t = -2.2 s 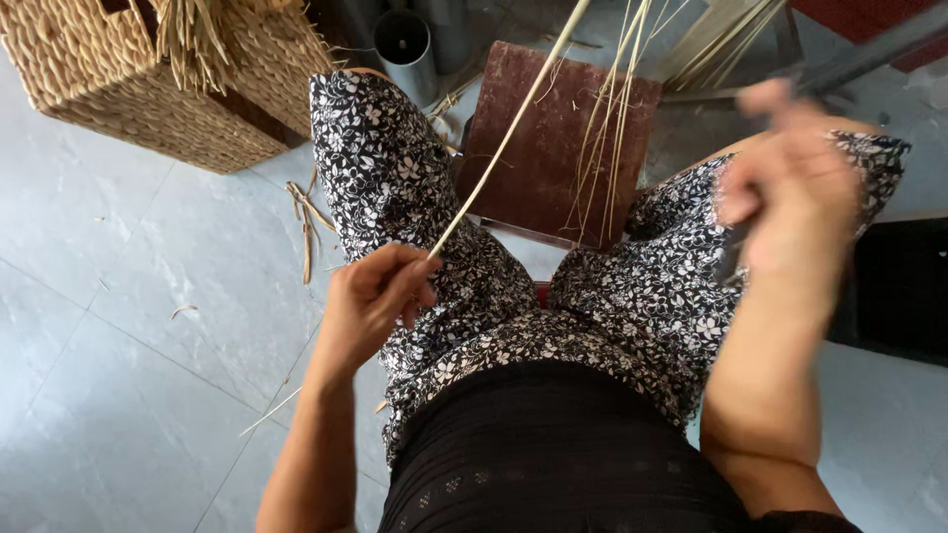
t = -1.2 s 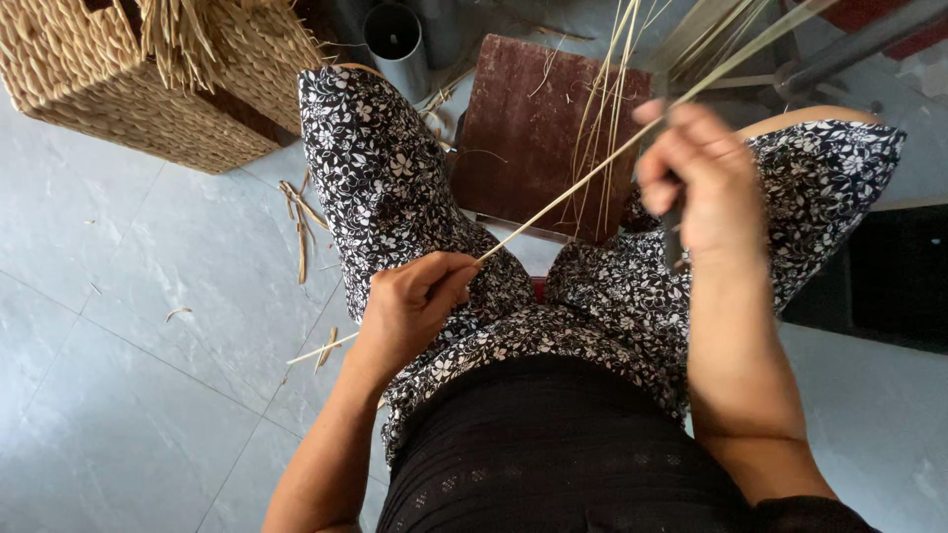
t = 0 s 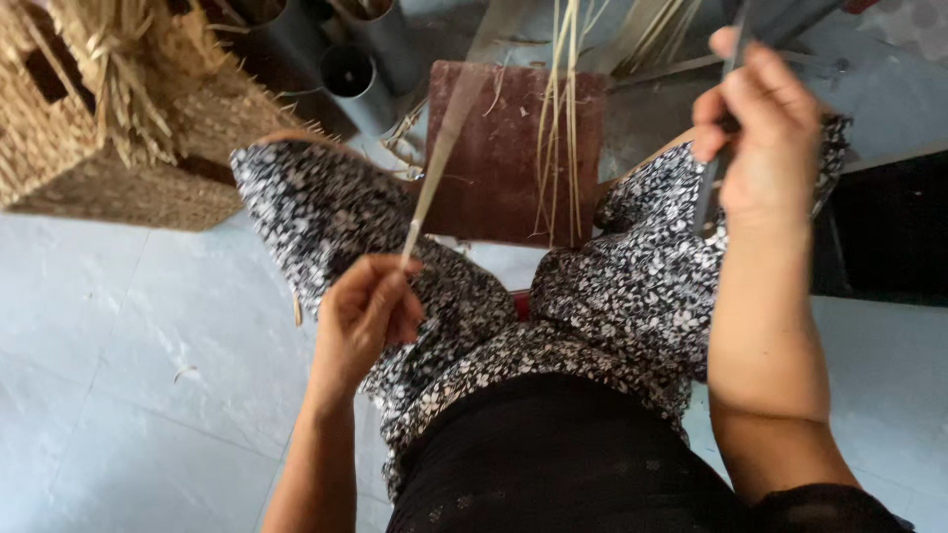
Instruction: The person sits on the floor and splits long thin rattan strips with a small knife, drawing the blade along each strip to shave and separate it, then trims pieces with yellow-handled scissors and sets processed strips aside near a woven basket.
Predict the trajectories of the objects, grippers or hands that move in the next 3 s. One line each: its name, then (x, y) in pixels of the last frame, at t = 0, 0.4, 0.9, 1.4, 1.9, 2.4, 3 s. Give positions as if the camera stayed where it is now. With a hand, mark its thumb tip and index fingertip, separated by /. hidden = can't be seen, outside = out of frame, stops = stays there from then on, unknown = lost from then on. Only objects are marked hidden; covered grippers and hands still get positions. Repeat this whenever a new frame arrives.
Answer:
small black-handled knife: (726, 126) (724, 100) (678, 148) (670, 115) (622, 25) outside outside
long thin rattan strip: (432, 178) (518, 60) hidden hidden hidden hidden hidden
bunch of split rattan strips: (563, 118) (563, 118) (552, 69) (504, 3) outside outside outside
left hand: (401, 272)/(418, 269) (524, 45)/(531, 47) (575, 62)/(522, 15) outside outside outside outside
right hand: (735, 68)/(718, 45) (733, 59)/(710, 42) (678, 122)/(651, 108) (643, 98)/(627, 81) (589, 12)/outside outside outside

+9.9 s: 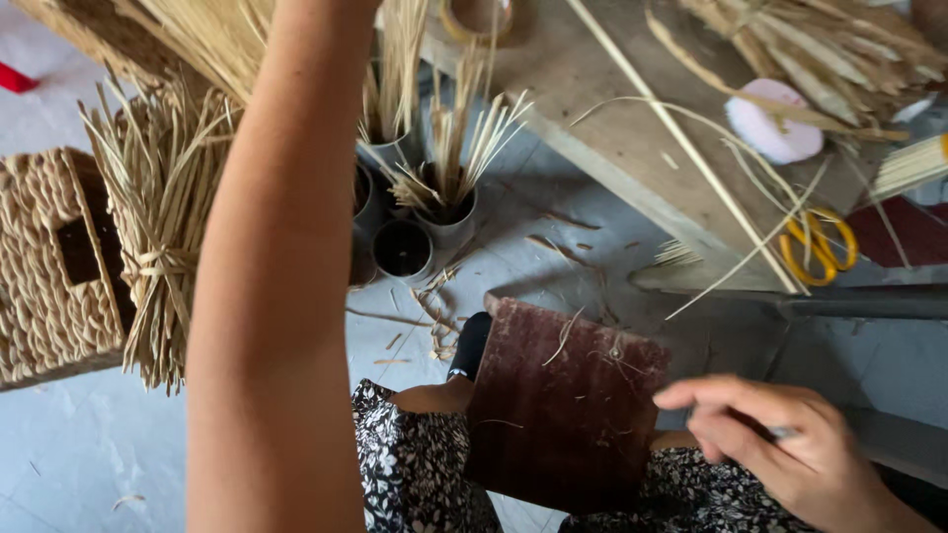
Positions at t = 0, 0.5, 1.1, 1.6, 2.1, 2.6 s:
small black-handled knife: (763, 431) (766, 404) (770, 368) (646, 215) (695, 179) (699, 179)
right hand: (695, 419)/(666, 393) (701, 378)/(675, 356) (791, 293)/(737, 249) (643, 260)/(631, 247) (687, 211)/(688, 197) (702, 210)/(721, 173)

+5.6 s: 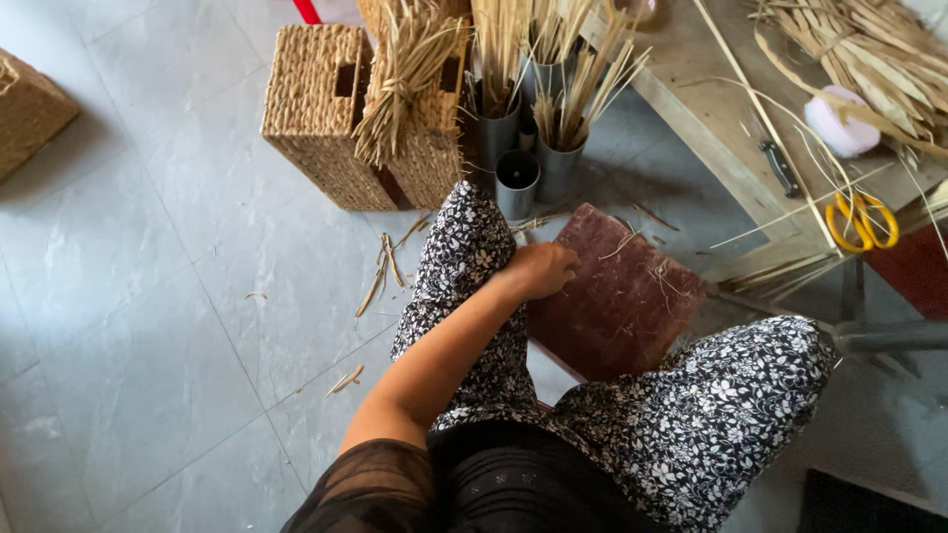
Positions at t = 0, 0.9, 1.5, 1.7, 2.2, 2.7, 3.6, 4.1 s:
thin rattan offcut: (800, 209) (800, 209) (800, 209) (800, 209) (794, 205) (762, 185) (559, 233) (519, 277)
left hand: (578, 274)/(580, 262) (548, 284)/(553, 276) (520, 261)/(527, 253) (516, 259)/(521, 255) (507, 253)/(508, 250) (500, 251)/(503, 249) (527, 251)/(537, 246) (511, 272)/(521, 277)

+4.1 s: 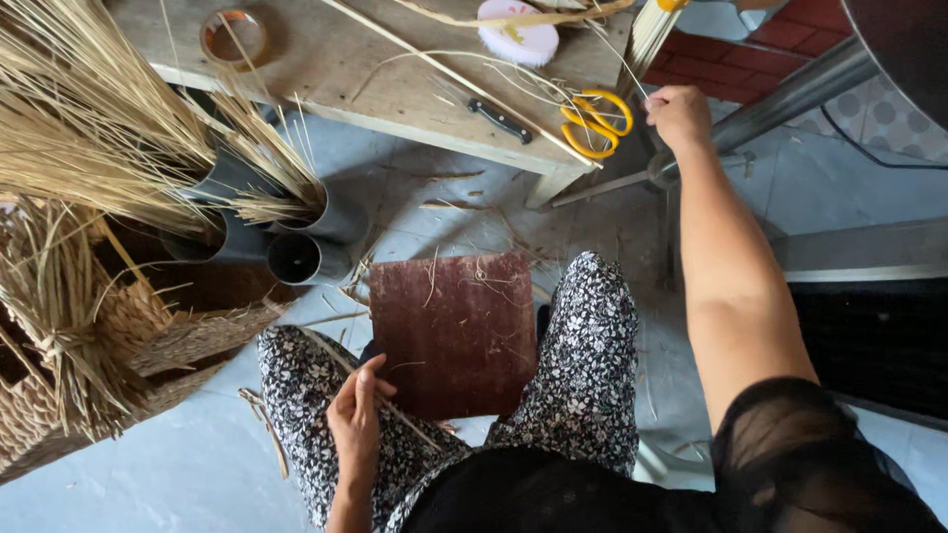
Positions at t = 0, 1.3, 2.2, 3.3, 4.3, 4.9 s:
yellow-handled scissors: (590, 117) (590, 117) (590, 117) (584, 125) (493, 315) (497, 377)
thin rattan offcut: (370, 391) (343, 341) (366, 297) (252, 364) (368, 399) (305, 431)
thin rattan offcut: (622, 62) (344, 356) (356, 288) (241, 369) (355, 421) (296, 454)
long curved rattan strip: (474, 56) (475, 68) (407, 248) (322, 273) (446, 349) (388, 318)
left hand: (366, 370)/(381, 358) (372, 368)/(391, 365) (428, 306)/(442, 293) (335, 391)/(351, 375) (387, 437)/(404, 422) (347, 449)/(364, 433)
right hand: (640, 93)/(642, 88) (568, 84)/(576, 85) (469, 352)/(471, 361) (587, 133)/(597, 63) (491, 314)/(489, 256) (510, 351)/(482, 304)

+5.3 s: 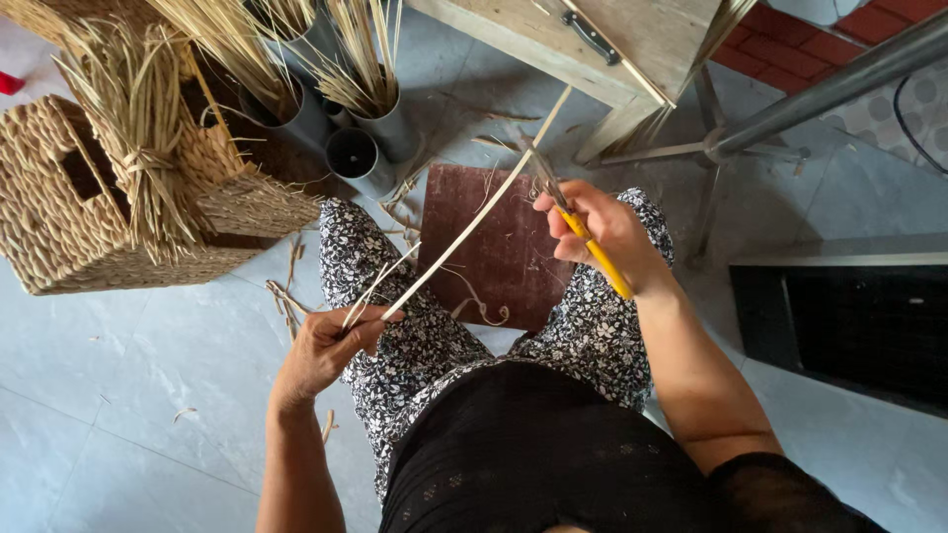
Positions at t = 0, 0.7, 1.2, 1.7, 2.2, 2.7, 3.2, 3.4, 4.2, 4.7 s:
small black-handled knife: (575, 22) (575, 22) (575, 22) (575, 22) (575, 22) (573, 20) (577, 80) (548, 171) (465, 258) (539, 215)
yellow-handled scissors: (575, 225) (581, 224) (588, 228) (617, 216) (667, 74) (663, 53) stops
thin rattan offcut: (378, 284) (373, 285) (363, 280) (334, 273) (280, 237) (309, 212) (305, 210) (337, 200) (413, 211) (395, 214)
thin rattan offcut: (364, 296) (355, 296) (349, 295) (324, 297) (327, 258) (332, 215) (325, 208) (367, 212) (440, 236) (418, 247)
long curved rattan strip: (481, 212) (484, 225) (480, 231) (402, 232) (374, 193) (367, 173) (360, 162) (404, 164) (516, 193) (516, 209)
left hand: (379, 326)/(396, 315) (364, 324)/(376, 309) (357, 323)/(367, 308) (341, 325)/(353, 312) (366, 306)/(376, 290) (381, 266)/(393, 248) (376, 254)/(391, 245) (400, 256)/(418, 252) (448, 285)/(461, 281) (423, 302)/(438, 302)
right hand: (556, 253)/(544, 207) (557, 260)/(560, 205) (558, 264)/(571, 210) (591, 229)/(593, 205) (649, 69)/(680, 34) (598, 47)/(595, 22) (589, 98)/(582, 84) (569, 207)/(553, 190) (491, 281)/(469, 236) (552, 225)/(543, 182)

